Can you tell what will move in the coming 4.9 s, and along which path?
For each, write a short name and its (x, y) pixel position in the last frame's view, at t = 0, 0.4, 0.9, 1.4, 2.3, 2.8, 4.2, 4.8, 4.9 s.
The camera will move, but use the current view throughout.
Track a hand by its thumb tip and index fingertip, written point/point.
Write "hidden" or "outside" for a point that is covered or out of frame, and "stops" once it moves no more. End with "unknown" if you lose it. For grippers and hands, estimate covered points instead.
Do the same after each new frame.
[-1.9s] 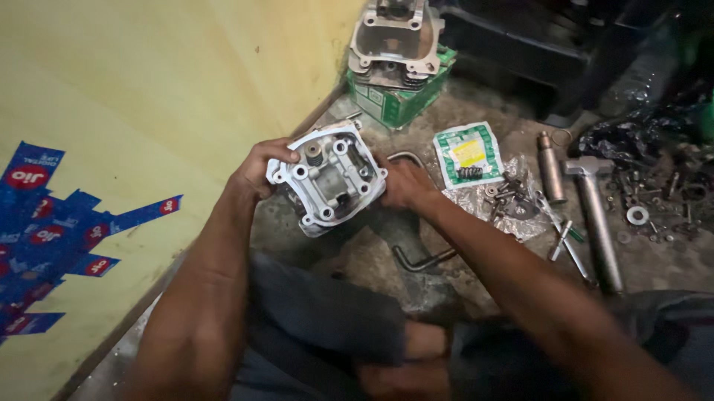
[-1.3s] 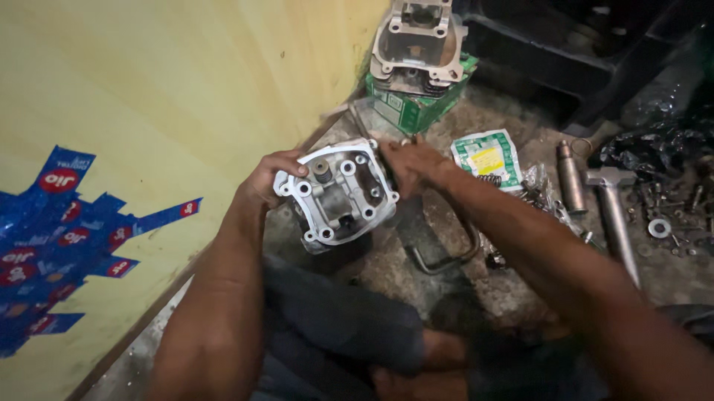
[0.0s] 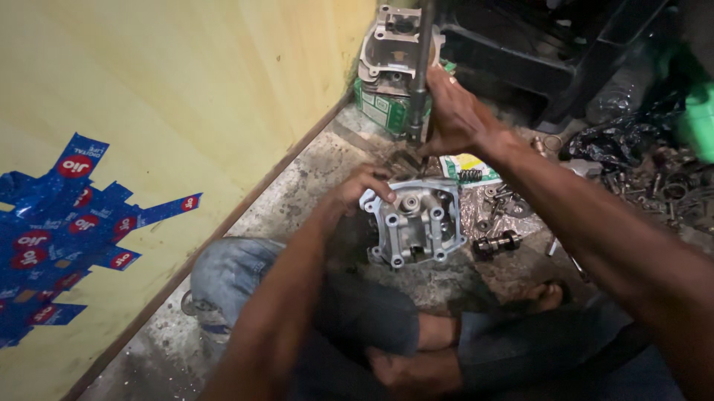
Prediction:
T-handle valve spring compressor clamp: (421, 89) (415, 107) (395, 126) (410, 129) (424, 140) (442, 143) (454, 152) (446, 151) (446, 156)
left hand: (386, 196)/(395, 180) (389, 200)/(397, 191) (384, 201)/(398, 187) (389, 203)/(391, 183) (390, 205)/(400, 195) (391, 210)/(394, 200) (389, 211)/(400, 193) (397, 210)/(404, 199) (398, 209)/(403, 200)
right hand: (417, 151)/(420, 76) (405, 164)/(409, 88) (396, 183)/(397, 140) (409, 186)/(411, 130) (420, 178)/(416, 142) (424, 192)/(424, 148) (428, 197)/(441, 160) (428, 196)/(430, 151) (425, 205)/(429, 157)

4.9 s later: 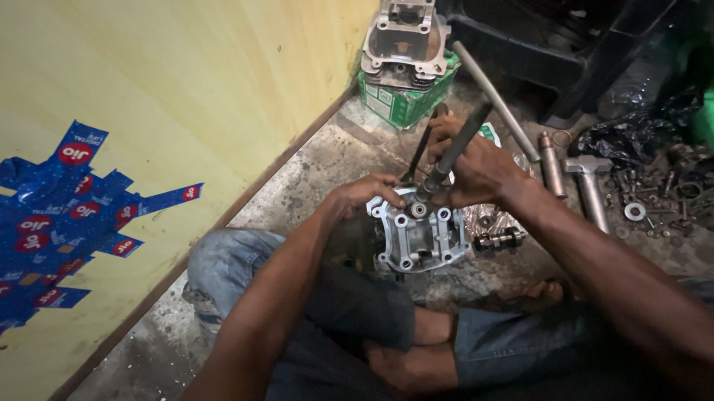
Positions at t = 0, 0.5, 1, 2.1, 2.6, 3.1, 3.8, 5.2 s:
T-handle valve spring compressor clamp: (452, 151) (460, 151) (460, 147) (454, 159) (459, 156) (467, 157) (469, 146) (460, 135)
left hand: (400, 204)/(406, 195) (392, 210)/(404, 197) (391, 210)/(399, 198) (392, 201)/(396, 200) (392, 202)/(397, 203) (394, 203)/(398, 204) (415, 187)/(412, 185) (434, 136)/(426, 123)
right hand: (429, 202)/(435, 152) (437, 181)/(444, 150) (435, 184)/(444, 147) (437, 167)/(432, 156) (468, 106)/(462, 100) (473, 134)/(456, 96) (513, 103)/(478, 118) (505, 101)/(480, 86)

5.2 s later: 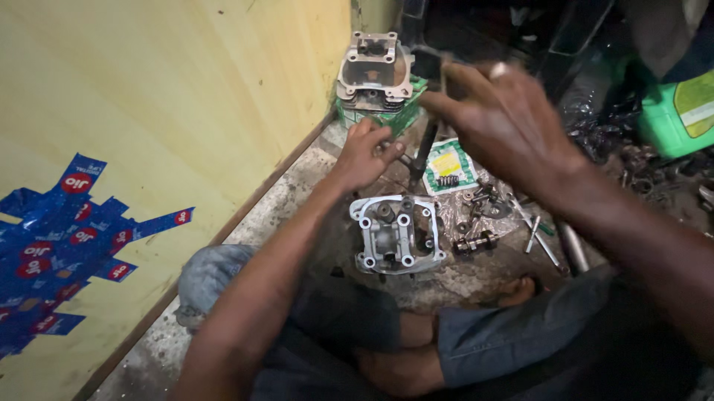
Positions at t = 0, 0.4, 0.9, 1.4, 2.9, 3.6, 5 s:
right hand: (455, 112)/(433, 100) (455, 64)/(435, 98) (446, 113)/(437, 76) (433, 115)/(431, 98) (455, 95)/(450, 90) (446, 93)/(435, 82) (489, 58)/(443, 66)

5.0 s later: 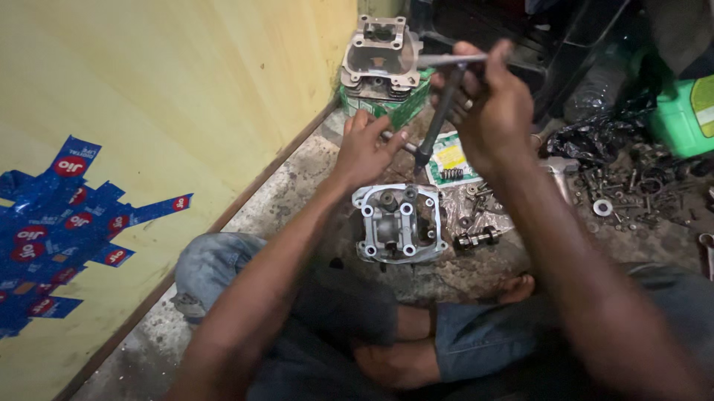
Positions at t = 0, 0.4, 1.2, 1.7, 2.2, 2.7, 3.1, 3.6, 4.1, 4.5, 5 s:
silver cylinder head: (399, 223) (399, 223) (399, 223) (399, 223) (399, 223) (399, 231) (398, 237) stops
T-handle valve spring compressor clamp: (432, 131) (435, 133) (435, 136) (441, 135) (449, 132) (453, 141) (444, 148) (432, 152) (424, 157) stops
left hand: (408, 137)/(395, 131) (409, 138)/(396, 129) (411, 136)/(397, 131) (416, 138)/(403, 128) (385, 177)/(378, 180) (391, 197)/(387, 206) (384, 205)/(394, 210) (382, 203)/(387, 207) (382, 209)/(387, 206) stops
right hand: (506, 50)/(456, 56) (470, 101)/(444, 106) (417, 195)/(416, 181) (420, 178)/(418, 156) (421, 135)/(422, 159) (427, 140)/(425, 164) (415, 156)/(413, 173) (408, 158)/(405, 175) (397, 167)/(397, 186) (394, 167)/(392, 176) (390, 182)/(391, 181)

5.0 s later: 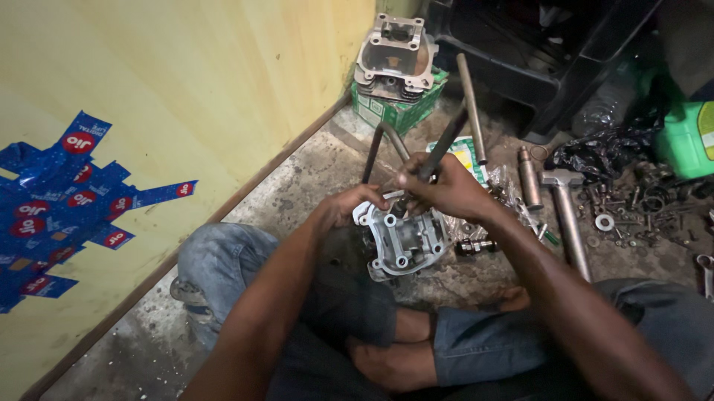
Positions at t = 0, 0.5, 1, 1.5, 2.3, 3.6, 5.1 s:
right hand: (401, 177)/(401, 177) (403, 188)/(401, 180) (406, 180)/(399, 170) (415, 173)/(408, 155) (415, 176)/(412, 163) (414, 174)/(405, 154) (415, 175)/(407, 157)

